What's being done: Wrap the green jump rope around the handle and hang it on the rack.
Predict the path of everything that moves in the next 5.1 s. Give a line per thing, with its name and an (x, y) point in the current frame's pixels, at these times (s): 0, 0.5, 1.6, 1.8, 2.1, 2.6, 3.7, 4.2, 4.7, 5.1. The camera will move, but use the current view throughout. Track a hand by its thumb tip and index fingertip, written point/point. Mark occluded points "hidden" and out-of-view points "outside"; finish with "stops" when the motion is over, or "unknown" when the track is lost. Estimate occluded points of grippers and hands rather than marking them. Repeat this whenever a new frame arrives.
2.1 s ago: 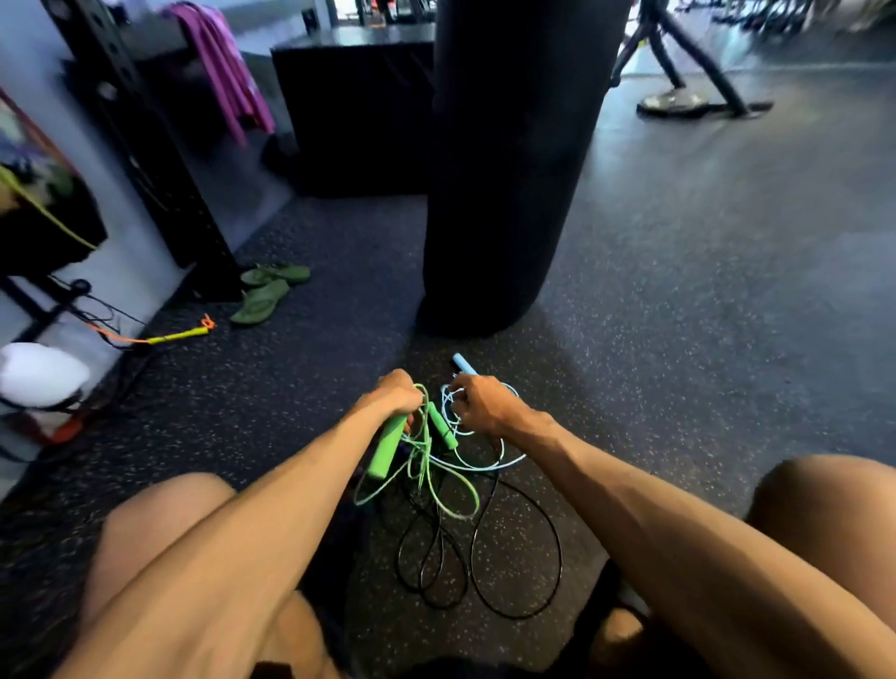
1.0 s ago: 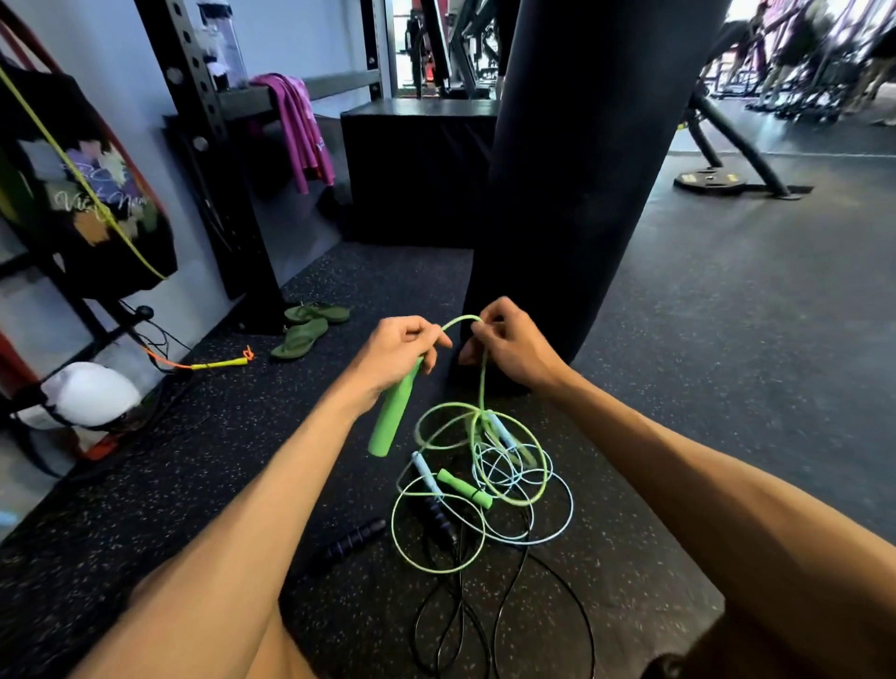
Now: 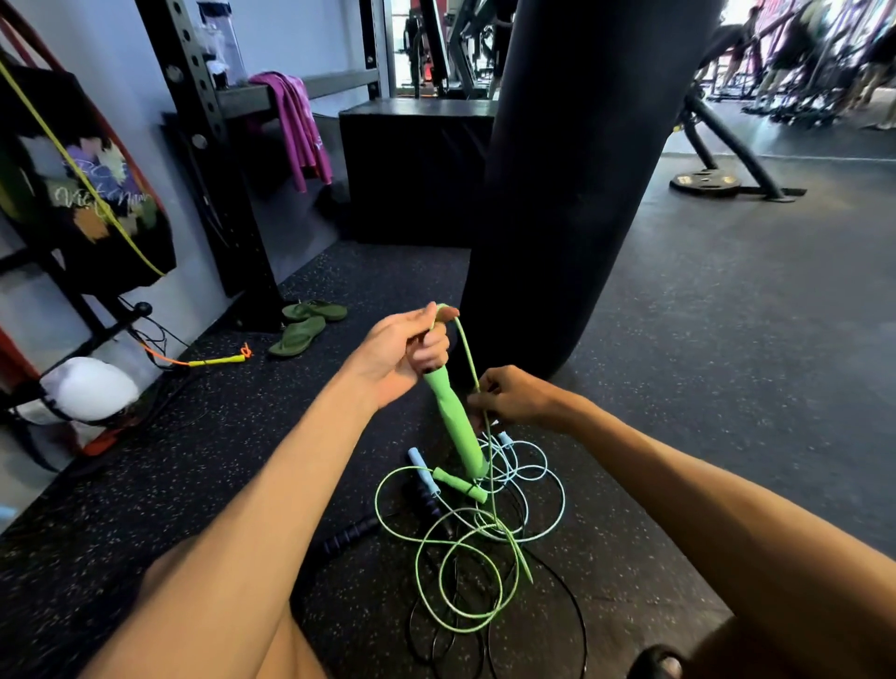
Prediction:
green jump rope: (462, 469) (446, 482) (460, 435) (462, 428) (446, 422) (448, 421) (437, 407) (463, 408) (429, 386) (435, 387)
left hand: (436, 308)/(452, 316) (405, 312)/(417, 325) (415, 302)/(433, 303) (402, 298)/(416, 299) (420, 313)/(428, 320) (475, 346)/(460, 378) (445, 340)/(454, 357) (472, 329)/(472, 354) (396, 299)/(415, 304) (446, 337)/(453, 348)
right hand: (474, 400)/(480, 407) (457, 379)/(459, 383) (469, 381)/(472, 387) (469, 412)/(471, 412) (461, 381)/(463, 387) (484, 317)/(490, 337) (470, 357)/(473, 362) (488, 326)/(495, 339) (474, 410)/(478, 412) (471, 363)/(469, 370)

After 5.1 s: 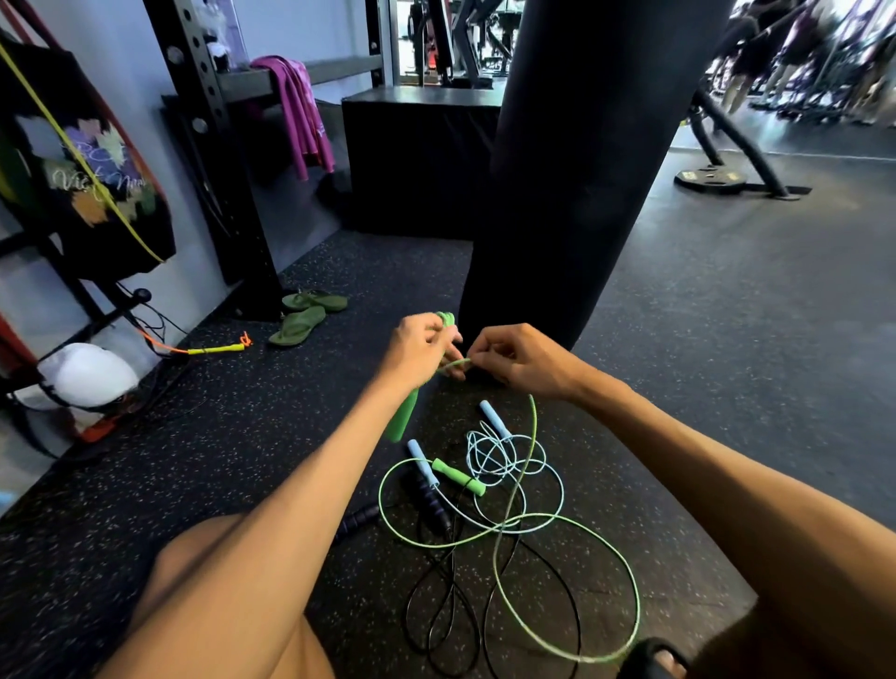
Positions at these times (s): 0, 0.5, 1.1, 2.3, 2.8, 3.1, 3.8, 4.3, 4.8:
green jump rope: (437, 381) (467, 400) (431, 371) (473, 380) (429, 368) (426, 381) (472, 392) (452, 363) (427, 369)
left hand: (449, 330)/(456, 342) (484, 330)/(486, 358) (403, 294)/(419, 295) (453, 297)/(465, 318) (403, 296)/(421, 300) (438, 320)/(447, 330) (481, 316)/(482, 350) (411, 290)/(433, 298) (434, 302)/(438, 312)
right hand: (474, 357)/(472, 363) (501, 320)/(513, 326) (484, 402)/(489, 402) (510, 333)/(512, 340) (480, 406)/(486, 418) (476, 376)/(478, 383) (506, 319)/(513, 337) (492, 372)/(491, 381) (473, 380)/(477, 383)

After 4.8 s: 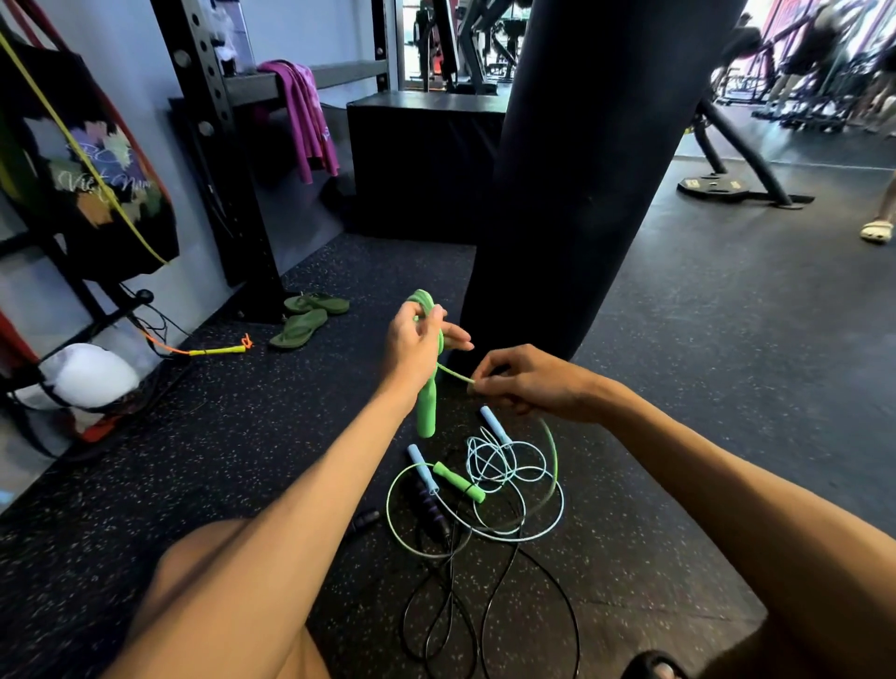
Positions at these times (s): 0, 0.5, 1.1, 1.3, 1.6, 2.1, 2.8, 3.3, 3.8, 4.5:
green jump rope: (428, 375) (465, 405) (469, 361) (441, 359) (426, 357) (417, 352) (486, 397) (442, 346) (439, 354) (458, 374)
left hand: (436, 309)/(440, 318) (499, 347)/(492, 388) (436, 293)/(454, 311) (405, 294)/(421, 302) (403, 297)/(416, 305) (416, 305)/(419, 314) (499, 332)/(498, 364) (407, 288)/(419, 305) (397, 298)/(415, 301) (473, 348)/(471, 358)
right hand: (474, 387)/(478, 391) (511, 311)/(511, 336) (505, 361)/(506, 368) (494, 397)/(495, 403) (481, 417)/(487, 422) (474, 389)/(478, 409) (520, 317)/(523, 329) (502, 394)/(511, 407) (502, 422)/(509, 447) (501, 342)/(499, 358)

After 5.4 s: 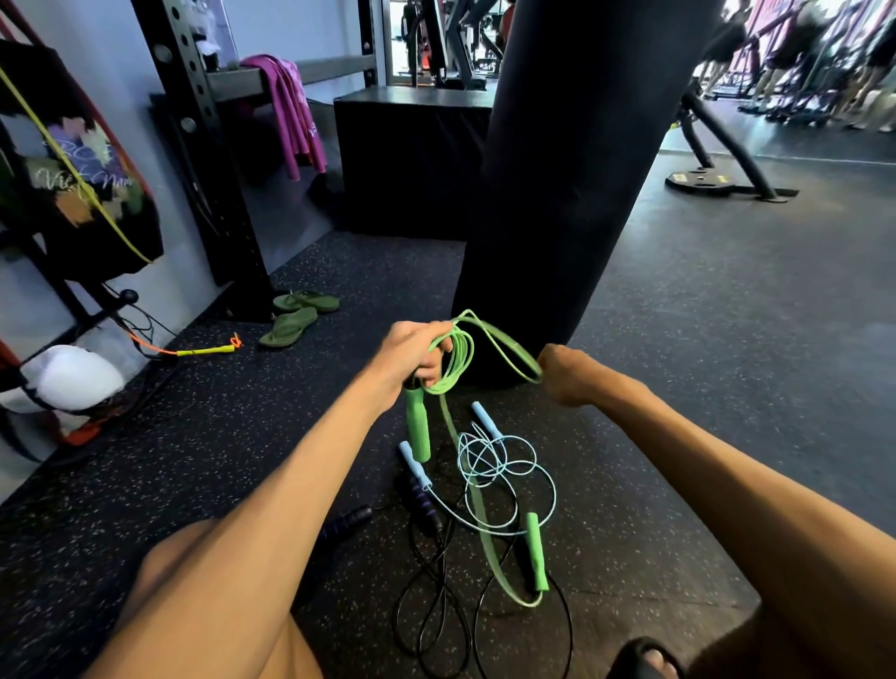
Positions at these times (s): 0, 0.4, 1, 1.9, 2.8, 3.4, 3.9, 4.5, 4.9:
green jump rope: (451, 375) (452, 399) (455, 382) (433, 361) (439, 343) (451, 379) (477, 389) (432, 352) (435, 362)
left hand: (452, 324)/(446, 348) (468, 350)/(451, 369) (461, 329)/(449, 349) (444, 333)/(455, 342) (409, 290)/(427, 295) (465, 337)/(473, 361) (482, 324)/(475, 358) (407, 301)/(421, 303) (448, 334)/(457, 343)
right hand: (548, 382)/(545, 375) (519, 348)/(507, 319) (488, 348)/(482, 358) (481, 350)/(480, 353) (494, 385)/(494, 387) (487, 336)/(487, 351) (501, 317)/(515, 340) (482, 419)/(489, 440) (487, 366)/(489, 379)

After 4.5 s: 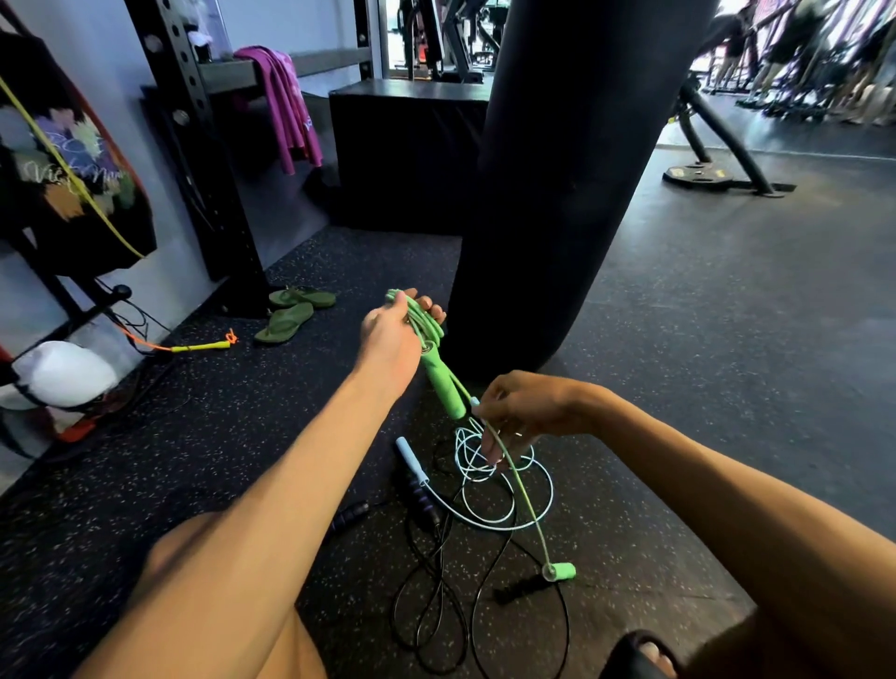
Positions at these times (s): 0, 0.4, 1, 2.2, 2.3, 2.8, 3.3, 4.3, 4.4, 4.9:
green jump rope: (428, 347) (431, 357) (471, 399) (442, 359) (454, 376) (463, 391) (270, 434) (2, 492) outside outside
left hand: (402, 296)/(417, 298) (444, 329)/(454, 338) (484, 331)/(471, 370) (452, 335)/(447, 349) (466, 350)/(455, 369) (473, 335)/(466, 373) (261, 349)/(264, 393) outside outside outside
right hand: (478, 414)/(486, 435) (483, 361)/(485, 375) (500, 315)/(511, 324) (484, 383)/(485, 393) (486, 368)/(489, 378) (467, 338)/(485, 339) (289, 373)/(289, 372) (11, 453)/(10, 449) outside outside

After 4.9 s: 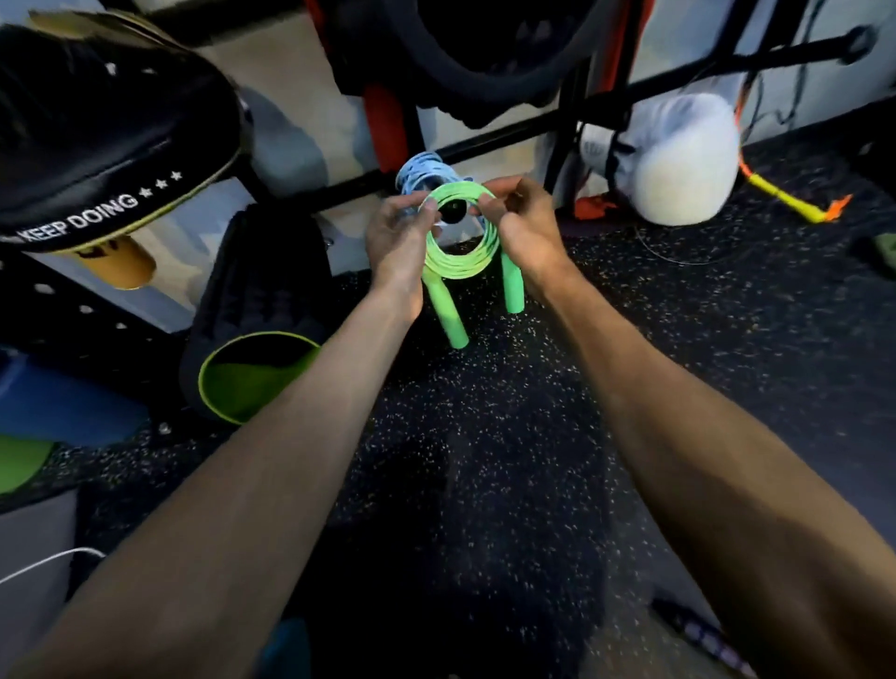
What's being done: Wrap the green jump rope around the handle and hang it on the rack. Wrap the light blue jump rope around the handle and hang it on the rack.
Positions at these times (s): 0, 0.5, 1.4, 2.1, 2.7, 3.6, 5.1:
green jump rope: (462, 244) (441, 216) (426, 214) (426, 214) hidden hidden hidden
left hand: (434, 213)/(429, 206) (420, 191)/(414, 183) (530, 402)/(538, 403) outside outside outside unknown
right hand: (489, 204)/(492, 200) (455, 181)/(456, 176) (626, 429)/(619, 416) outside outside outside unknown

